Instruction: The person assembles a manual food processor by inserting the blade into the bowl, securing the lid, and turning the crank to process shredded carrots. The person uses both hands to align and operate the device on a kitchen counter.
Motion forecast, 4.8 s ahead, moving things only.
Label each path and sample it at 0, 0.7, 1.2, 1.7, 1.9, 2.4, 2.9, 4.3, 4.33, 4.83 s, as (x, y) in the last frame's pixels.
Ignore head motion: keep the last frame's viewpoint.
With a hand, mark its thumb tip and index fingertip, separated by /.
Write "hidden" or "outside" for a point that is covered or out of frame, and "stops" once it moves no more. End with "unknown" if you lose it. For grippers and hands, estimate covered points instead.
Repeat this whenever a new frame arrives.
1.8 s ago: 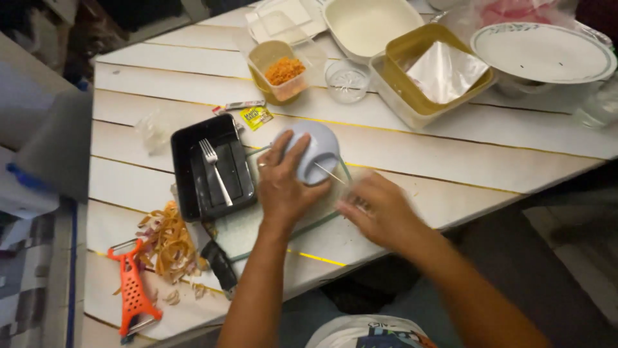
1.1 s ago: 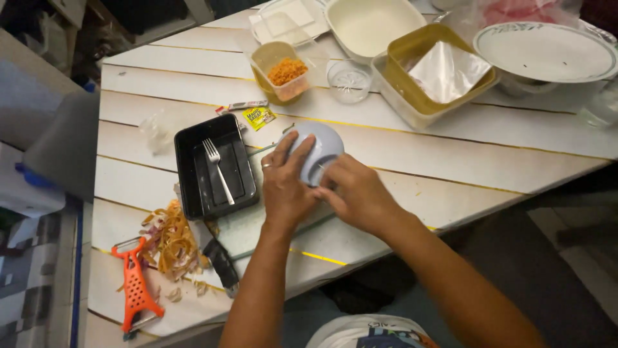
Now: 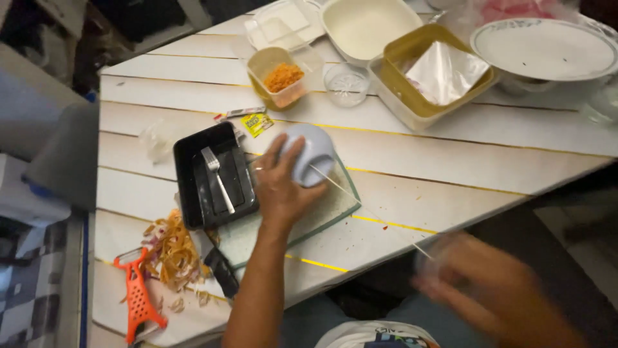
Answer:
pull-cord food chopper with pale blue lid: (307, 155) (316, 158) (300, 151) (305, 157) (309, 157) (295, 153) (297, 154) (298, 157) (305, 159) (294, 152)
left hand: (323, 183)/(303, 141) (336, 189)/(314, 145) (316, 181)/(295, 138) (320, 187)/(301, 142) (327, 184)/(306, 145) (312, 179)/(292, 138) (317, 179)/(294, 140) (317, 182)/(294, 143) (325, 185)/(303, 145) (312, 179)/(288, 140)
right hand: (426, 291)/(442, 290) (353, 226)/(365, 221) (457, 318)/(470, 317) (457, 336)/(472, 345) (392, 260)/(412, 265) outside (444, 337)/(442, 329) (485, 327)/(487, 322) (447, 299)/(452, 295) (503, 323)/(492, 311)

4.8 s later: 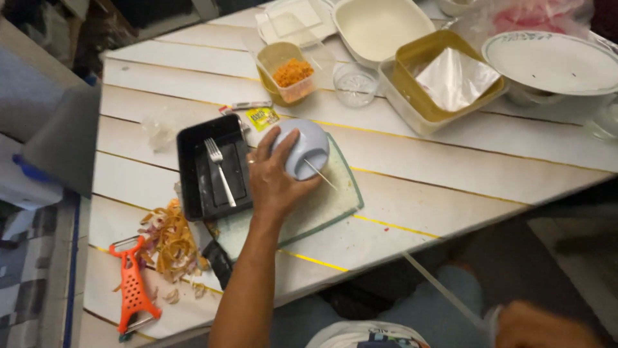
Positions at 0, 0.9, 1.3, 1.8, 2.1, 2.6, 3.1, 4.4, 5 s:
pull-cord food chopper with pale blue lid: (300, 150) (315, 155) (298, 153) (300, 156) (315, 154) (297, 151) (293, 149) (296, 144) (305, 148)
left hand: (317, 178)/(295, 137) (332, 184)/(310, 139) (320, 178)/(298, 139) (321, 179)/(296, 139) (328, 180)/(308, 137) (319, 176)/(294, 135) (312, 173)/(289, 132) (314, 171)/(290, 131) (325, 171)/(300, 131)
right hand: (502, 330)/(491, 317) (327, 202)/(336, 200) (347, 240)/(356, 238) (411, 314)/(421, 310) (354, 233)/(365, 229) (446, 316)/(465, 316) (476, 340)/(483, 343) (491, 337)/outside (489, 341)/outside

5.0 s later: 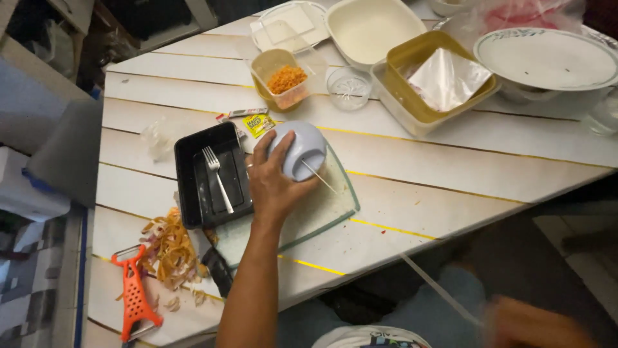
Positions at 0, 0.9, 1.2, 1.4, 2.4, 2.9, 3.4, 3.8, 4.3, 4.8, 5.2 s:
pull-cord food chopper with pale blue lid: (297, 151) (325, 154) (306, 148) (304, 147) (302, 148) (318, 155) (321, 156) (294, 144) (299, 152) (311, 152) (308, 152)
left hand: (319, 173)/(293, 134) (338, 179)/(317, 139) (328, 171)/(300, 133) (325, 172)/(300, 133) (326, 169)/(297, 132) (336, 180)/(313, 138) (335, 182)/(313, 140) (316, 170)/(289, 133) (320, 178)/(296, 137) (320, 177)/(307, 136) (332, 176)/(302, 137)
right hand: (481, 340)/outside (369, 229)/(388, 235) (372, 262)/(382, 255) (471, 315)/(497, 317) (354, 244)/(367, 243) (325, 202)/(336, 199) (367, 237)/(374, 232) (477, 336)/(497, 347) (404, 289)/(419, 294) (326, 202)/(336, 203) (405, 265)/(415, 266)

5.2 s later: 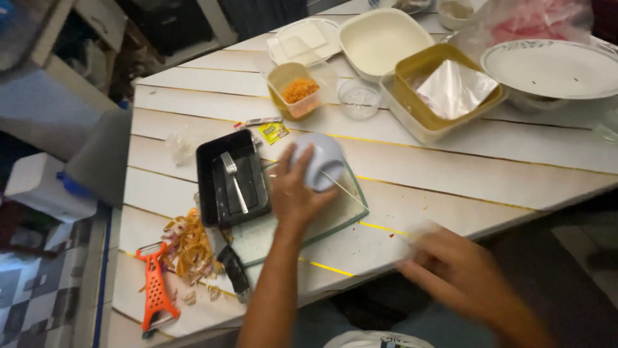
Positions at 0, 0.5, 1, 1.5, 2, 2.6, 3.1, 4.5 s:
pull-cord food chopper with pale blue lid: (317, 162) (313, 160) (310, 154) (327, 166) (337, 169) (332, 167) (315, 159) (343, 166)
left hand: (339, 185)/(311, 149) (334, 182)/(310, 145) (329, 178)/(305, 142) (343, 196)/(323, 153) (349, 193)/(331, 153) (347, 192)/(325, 151) (338, 184)/(314, 145) (344, 192)/(334, 149)
right hand: (406, 270)/(416, 271) (468, 327)/(483, 330) (416, 293)/(434, 302) (341, 216)/(350, 216) (349, 221)/(361, 223) (363, 230)/(375, 228) (468, 317)/(485, 325) (353, 213)/(367, 212)

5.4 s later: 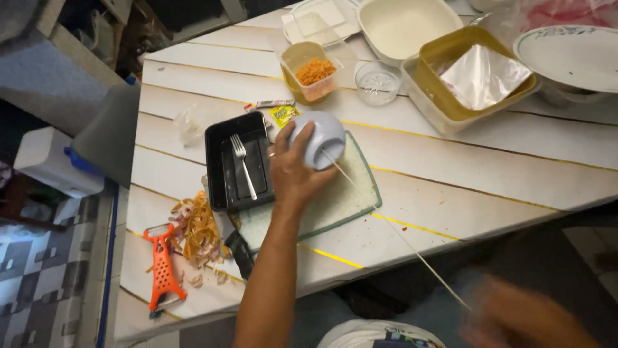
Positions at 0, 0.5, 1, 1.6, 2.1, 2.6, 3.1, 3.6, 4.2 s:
pull-cord food chopper with pale blue lid: (317, 141) (329, 146) (336, 152) (350, 154) (340, 146) (333, 149) (356, 157) (348, 160) (334, 163)
left hand: (337, 169)/(315, 128) (348, 174)/(326, 132) (353, 179)/(328, 133) (364, 182)/(344, 138) (358, 171)/(336, 131) (352, 175)/(327, 129) (371, 187)/(349, 137) (369, 185)/(305, 148) (360, 194)/(303, 158)

